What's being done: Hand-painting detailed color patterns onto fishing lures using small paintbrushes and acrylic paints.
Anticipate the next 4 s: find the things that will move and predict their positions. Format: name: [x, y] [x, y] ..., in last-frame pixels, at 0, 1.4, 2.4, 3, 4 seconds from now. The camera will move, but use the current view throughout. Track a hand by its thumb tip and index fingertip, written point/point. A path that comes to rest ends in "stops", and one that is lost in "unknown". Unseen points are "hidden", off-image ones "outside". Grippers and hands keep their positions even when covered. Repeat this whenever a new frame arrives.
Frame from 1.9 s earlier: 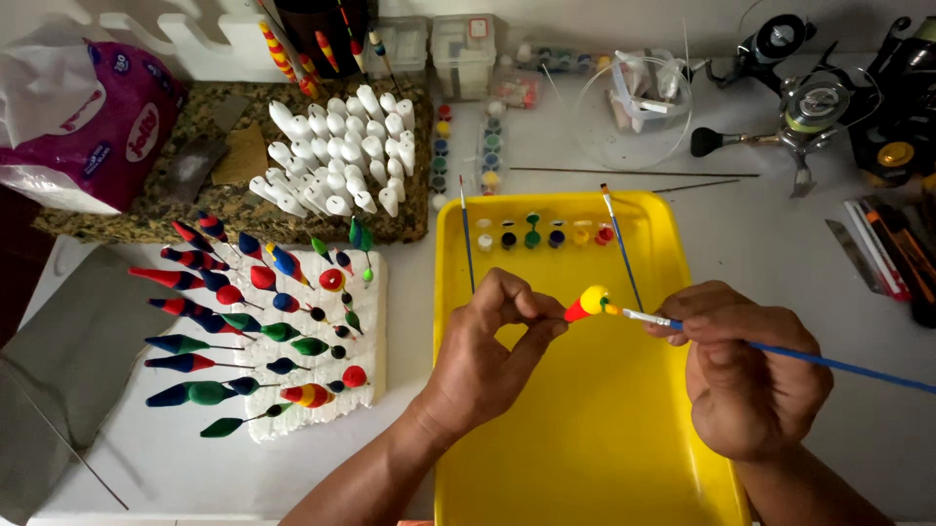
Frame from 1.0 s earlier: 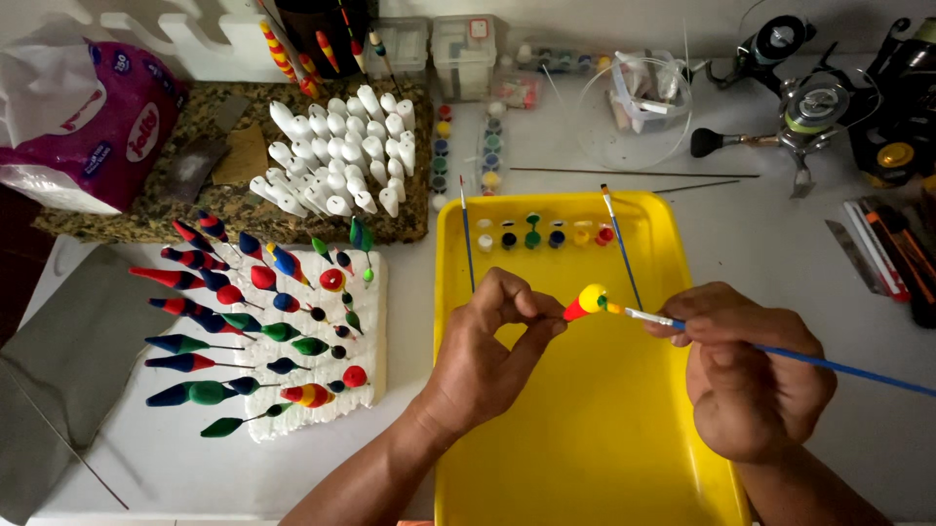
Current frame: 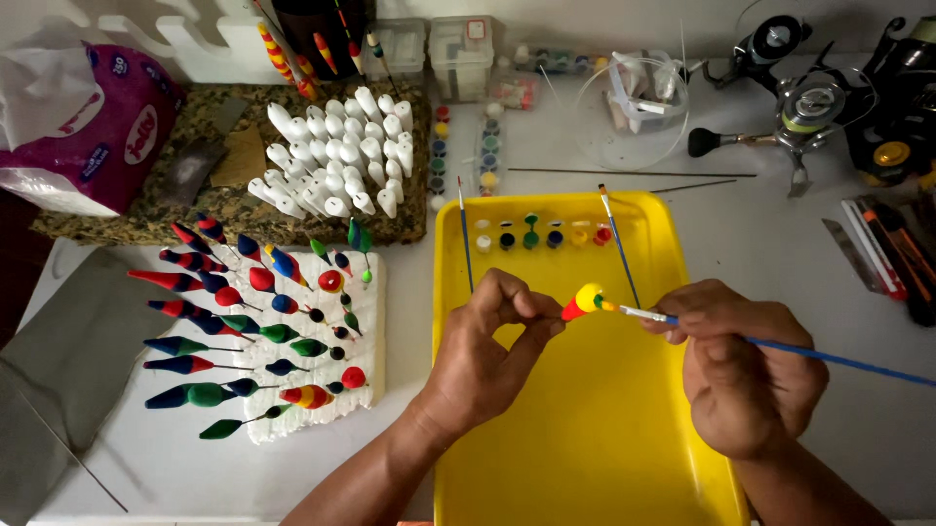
long blue paintbrush: [778, 345] [781, 350] [802, 308] [800, 318] [797, 339]
right hand: [715, 350]/[692, 326] [721, 353]/[695, 324] [745, 322]/[714, 315] [737, 329]/[710, 316] [730, 346]/[696, 322]

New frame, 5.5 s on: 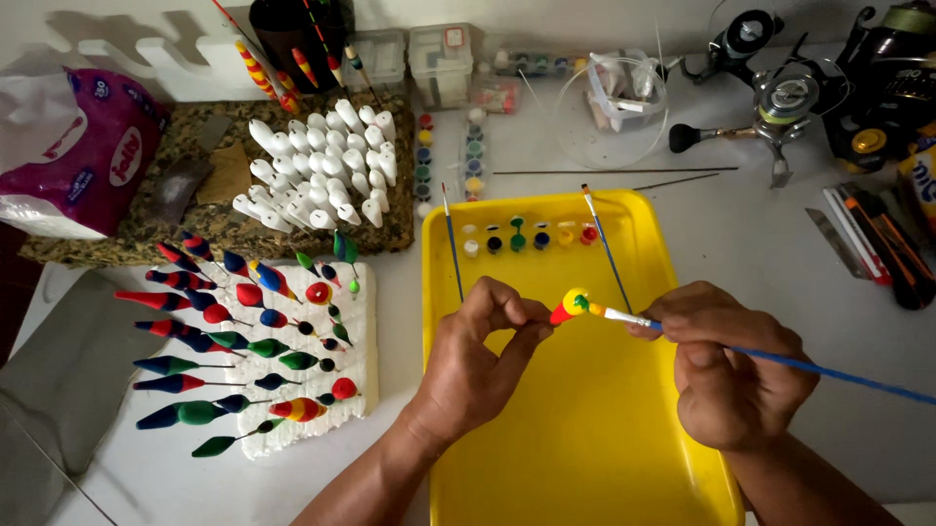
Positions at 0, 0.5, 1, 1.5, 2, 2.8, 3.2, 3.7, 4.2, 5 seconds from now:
long blue paintbrush: [765, 355] [773, 301] [772, 305] [769, 317] [769, 320] [761, 385] [761, 380] [767, 366] [769, 350] [769, 326]
right hand: [697, 348]/[678, 326] [718, 314]/[697, 299] [710, 322]/[690, 310] [708, 328]/[685, 305] [709, 329]/[684, 310] [689, 340]/[674, 345] [689, 342]/[675, 343] [702, 349]/[690, 333] [696, 340]/[680, 320] [686, 318]/[676, 309]

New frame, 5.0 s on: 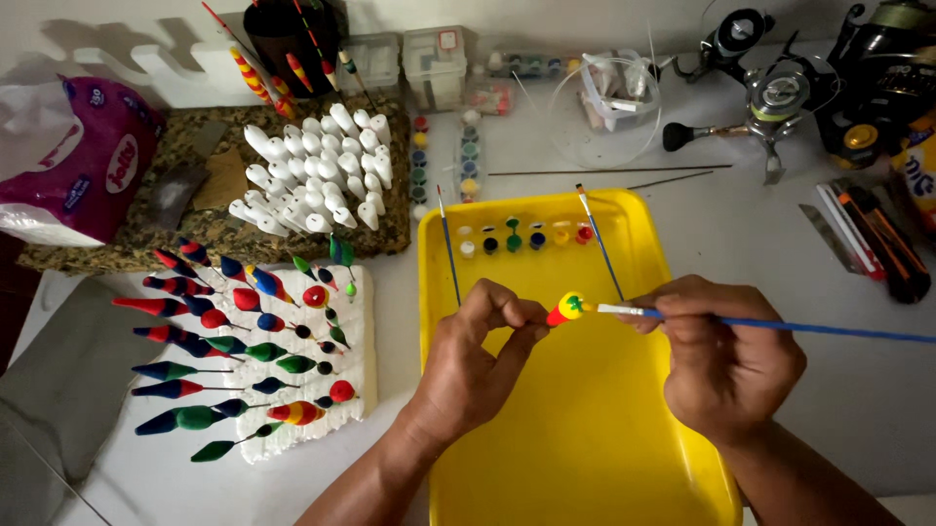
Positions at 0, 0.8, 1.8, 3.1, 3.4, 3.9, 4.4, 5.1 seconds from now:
red and yellow fishing lure with green tip: [567, 308] [564, 303] [565, 304] [567, 299] [566, 299] [566, 299] [567, 299] [544, 282]
long blue paintbrush: [760, 323] [758, 384] [771, 370] [745, 395] [743, 392] [746, 395] [741, 394] [769, 250]
right hand: [679, 316]/[669, 307] [677, 351]/[662, 345] [701, 341]/[686, 340] [659, 355]/[654, 340] [664, 351]/[656, 342] [664, 353]/[661, 344] [664, 358]/[654, 344] [710, 245]/[705, 237]

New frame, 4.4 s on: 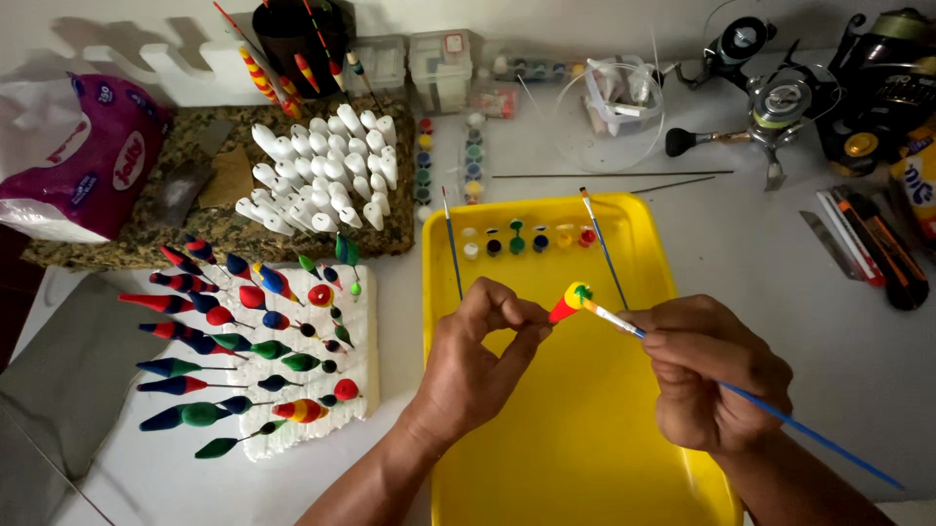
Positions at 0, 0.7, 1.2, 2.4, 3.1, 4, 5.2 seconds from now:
red and yellow fishing lure with green tip: [572, 300] [549, 283] [478, 241] [535, 283] [573, 319] stops
long blue paintbrush: [744, 394] [772, 253] [592, 196] [746, 230] [776, 293] [766, 306] [767, 307]
left hand: [542, 328]/[513, 328] [532, 318]/[506, 318] [477, 279]/[445, 285] [520, 309]/[488, 309] [545, 334]/[521, 334] stops
right hand: [669, 359]/[659, 345] [714, 248]/[709, 240] [541, 225]/[537, 220] [711, 245]/[689, 239] [725, 310]/[701, 308] [704, 321]/[682, 311] [709, 322]/[685, 307]

